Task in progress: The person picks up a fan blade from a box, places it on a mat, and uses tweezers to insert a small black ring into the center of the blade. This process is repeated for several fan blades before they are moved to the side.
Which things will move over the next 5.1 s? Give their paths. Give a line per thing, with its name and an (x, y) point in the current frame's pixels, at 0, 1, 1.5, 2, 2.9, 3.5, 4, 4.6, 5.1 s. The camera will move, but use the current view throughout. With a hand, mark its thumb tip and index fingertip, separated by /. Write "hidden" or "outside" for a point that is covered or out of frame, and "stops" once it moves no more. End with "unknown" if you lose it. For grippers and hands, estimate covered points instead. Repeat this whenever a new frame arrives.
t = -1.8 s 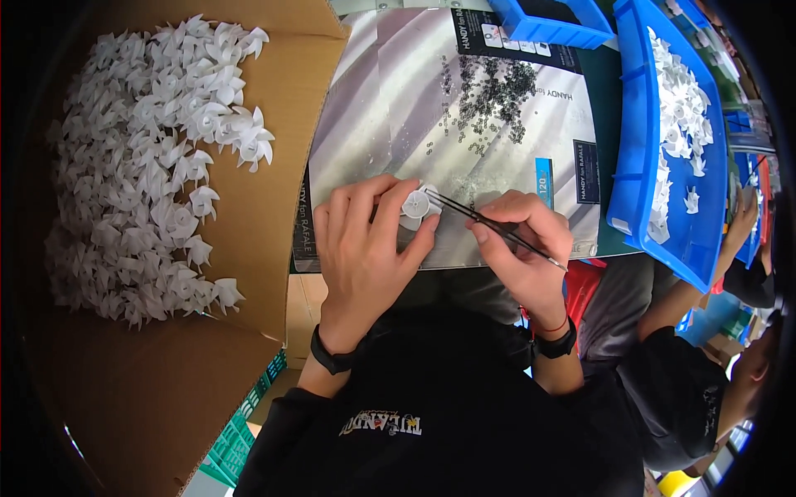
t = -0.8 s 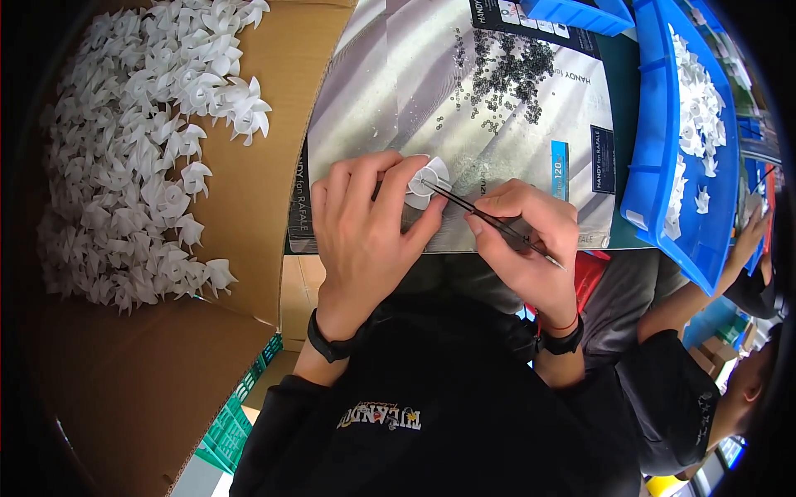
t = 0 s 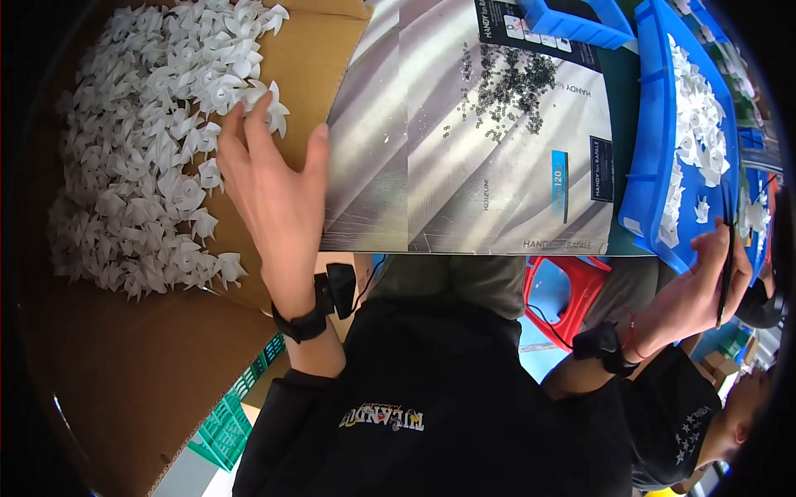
black metal tweezers: (726, 255) (504, 170) (511, 183) (509, 193) (506, 214) stops
white plastic fan blade: hidden (421, 182) (436, 174) stops
small black ring: hidden (449, 127) (454, 136) (448, 150) (435, 176) stops
left hand: (325, 132)/(275, 99) (424, 171)/(400, 168) (434, 201)/(410, 158) (438, 206)/(410, 168) (435, 200)/(407, 165) (434, 199)/(408, 163) unknown
right hand: (714, 234)/(717, 236) (485, 165)/(490, 161) (493, 179)/(499, 171) unknown

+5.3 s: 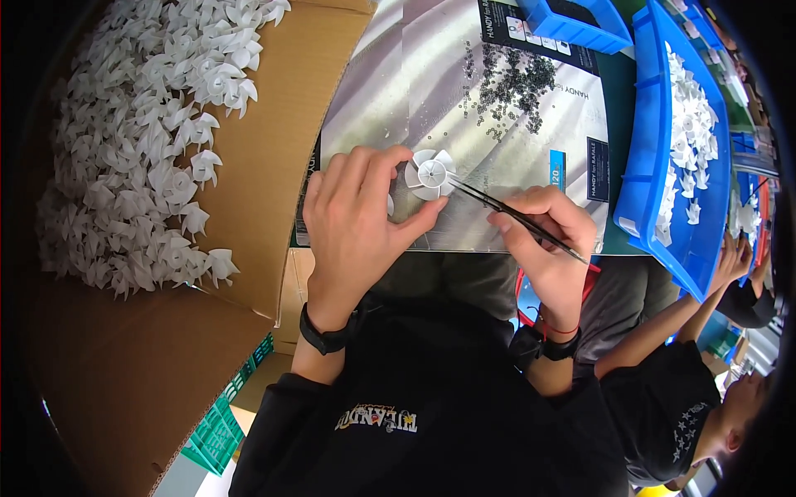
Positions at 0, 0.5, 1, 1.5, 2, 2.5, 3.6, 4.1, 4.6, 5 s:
black metal tweezers: (519, 220) (620, 262) (532, 186) (501, 185) (511, 196) (504, 224) (563, 231) (716, 275) (630, 249) (591, 244)
white plastic fan blade: (430, 174) (556, 170) hidden hidden hidden hidden hidden hidden hidden hidden
white plastic fan blade: (389, 205) (389, 205) (389, 205) (427, 201) (436, 185) (436, 180) (480, 173) hidden hidden hidden
small black ring: hidden hidden hidden (442, 136) (451, 146) (437, 181) hidden hidden hidden hidden
left hand: (431, 198)/(407, 162) (427, 202)/(407, 162) (461, 223)/(456, 168) (429, 227)/(416, 188) (438, 211)/(426, 172) (435, 206)/(423, 169) (422, 215)/(400, 172) (278, 215)/(237, 199) (288, 198)/(255, 182) (294, 207)/(279, 187)
right hand: (497, 216)/(505, 208) (596, 228)/(609, 220) (519, 187)/(532, 168) (485, 180)/(490, 170) (490, 193)/(500, 179) (487, 229)/(497, 212) (547, 228)/(552, 218) (716, 253)/(717, 245) (626, 252)/(641, 241) (581, 240)/(594, 228)

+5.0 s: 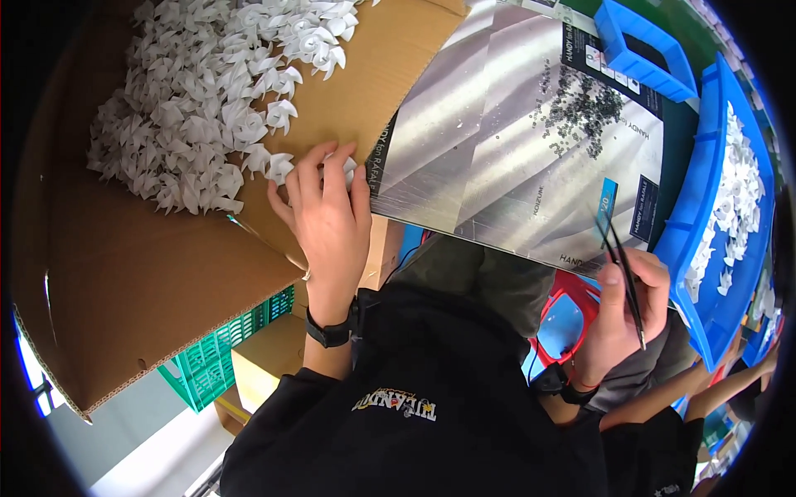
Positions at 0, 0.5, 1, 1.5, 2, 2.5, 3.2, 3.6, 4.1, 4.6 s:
black metal tweezers: (624, 276) (594, 275) (577, 258) (599, 251) (547, 197) (540, 197) (513, 188) (538, 201) (548, 240) (543, 241)
white plastic fan blade: hidden (346, 169) (447, 156) (483, 194) (483, 194) (483, 194) (483, 194) (483, 194) (486, 190) (489, 187)
white plastic fan blade: hidden hidden (454, 116) (451, 124) (451, 124) (425, 112) (421, 136) stops
white plastic fan blade: hidden hidden (440, 167) (458, 210) (418, 180) stops
small black ring: hidden hidden hidden hidden (495, 136) (486, 147) (455, 147) (479, 151) (491, 187) (490, 186)
left hand: (356, 171)/(347, 150) (331, 143)/(362, 131) (477, 151)/(462, 129) (510, 207)/(492, 170) (438, 183)/(423, 149) (432, 130)/(422, 99) (428, 152)/(420, 123) (448, 178)/(437, 140) unknown
right hand: (615, 270)/(630, 262) (580, 272)/(599, 261) (558, 254)/(577, 243) (584, 246)/(600, 234) (534, 194)/(540, 180) (524, 192)/(530, 177) (498, 185)/(500, 172) (519, 203)/(527, 183) (536, 241)/(544, 226) (533, 241)/(539, 225)

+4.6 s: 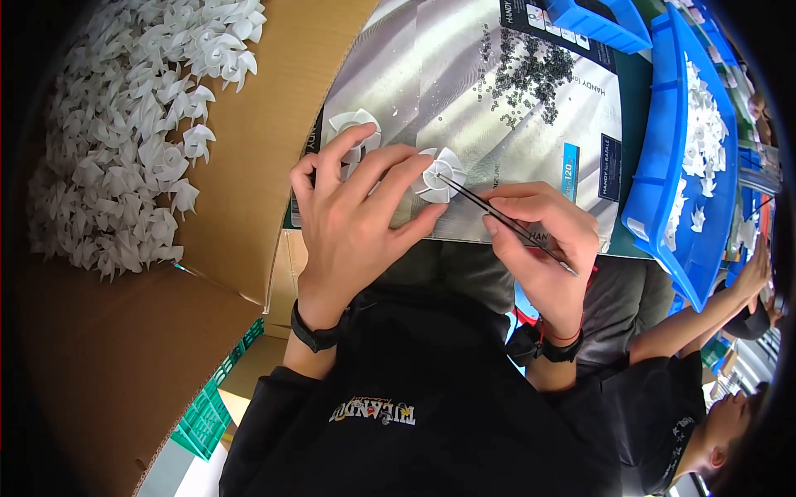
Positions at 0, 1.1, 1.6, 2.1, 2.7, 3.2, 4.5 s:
black metal tweezers: (507, 224) (716, 267) (510, 175) (502, 171) (480, 200) (474, 198) (566, 182)
white plastic fan blade: (438, 175) (703, 190) hidden hidden hidden hidden hidden
white plastic fan blade: (353, 134) (352, 131) (394, 146) (401, 153) (406, 155) (405, 156) hidden
white plastic fan blade: (353, 176) (353, 176) (353, 176) (353, 176) hidden hidden (475, 172)
small black ring: hidden hidden (442, 120) (439, 119) (404, 154) (403, 155) hidden
left hand: (431, 203)/(425, 163) (393, 168)/(380, 129) (401, 171)/(393, 124) (417, 172)/(397, 134) (417, 177)/(400, 137) (412, 179)/(402, 139) (471, 202)/(466, 130)
right hand: (496, 225)/(500, 208) (697, 243)/(704, 241) (488, 171)/(496, 161) (481, 168)/(488, 157) (463, 202)/(468, 185) (460, 202)/(463, 185) (547, 171)/(555, 164)

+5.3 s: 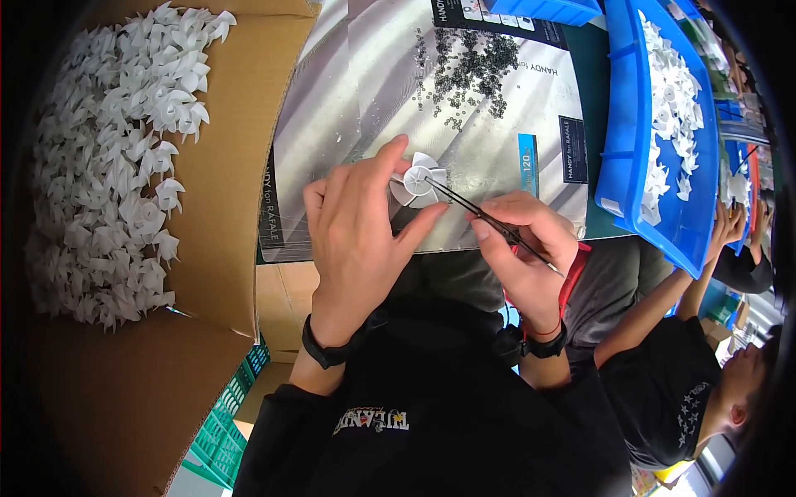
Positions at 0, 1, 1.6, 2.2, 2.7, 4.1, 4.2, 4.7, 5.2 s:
black metal tweezers: (495, 225) (484, 222) (679, 281) (501, 177) (505, 175) (519, 179) stops
white plastic fan blade: hidden hidden hidden hidden hidden (432, 157) (424, 136) stops
white plastic fan blade: hidden hidden hidden hidden hidden hidden (355, 183) (345, 192) (335, 201)
left hand: (434, 206)/(406, 137) (431, 205)/(406, 138) outside unknown
right hand: (483, 231)/(486, 215) (475, 226)/(477, 211) (676, 226)/(684, 217) (497, 183)/(508, 172) (493, 173)/(506, 162) (500, 182)/(515, 163) stops

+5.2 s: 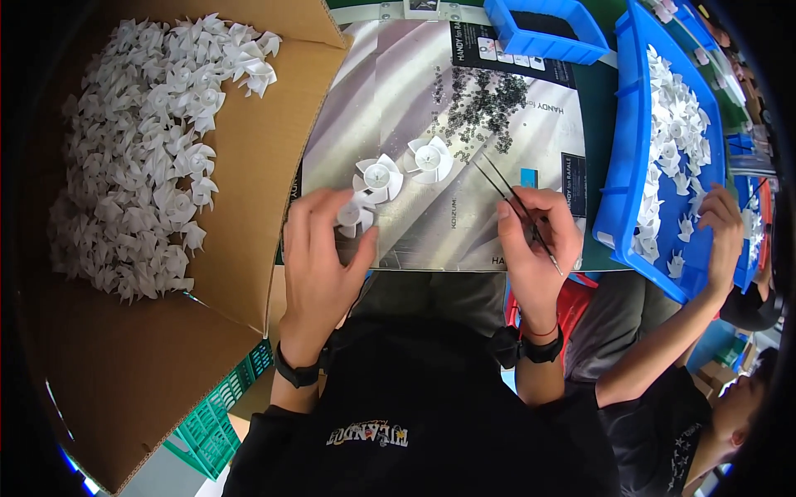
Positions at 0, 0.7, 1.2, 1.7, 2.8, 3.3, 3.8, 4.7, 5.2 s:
black metal tweezers: (520, 212) (524, 209) (510, 194) (505, 187) (486, 240) (486, 239) (499, 246) (647, 289) (508, 191)
white plastic fan blade: (429, 159) (430, 160) (424, 201) (423, 203) (421, 200) (419, 200) (418, 202) hidden hidden
white plastic fan blade: (378, 179) (378, 179) (371, 193) (374, 195) (374, 195) (374, 195) (374, 195) (410, 203) (425, 203)
white plastic fan blade: (353, 216) (336, 216) (323, 216) (317, 216) (317, 216) (317, 216) (317, 216) hidden hidden
small black ring: hidden hidden (458, 152) (451, 144) (423, 202) (423, 201) (424, 202) hidden hidden
left hand: (360, 230)/(348, 183) (423, 193)/(408, 144) (426, 228)/(412, 188) (424, 230)/(413, 187) (429, 224)/(413, 184) (426, 224)/(412, 184) (427, 224)/(413, 184) (415, 220)/(398, 180) (431, 221)/(414, 185)
right hand: (501, 210)/(514, 196) (506, 200)/(514, 193) (491, 187)/(499, 180) (489, 182)/(495, 172) (475, 247)/(478, 227) (475, 246)/(477, 225) (476, 245)/(480, 229) (626, 262)/(631, 253) (491, 186)/(492, 172)

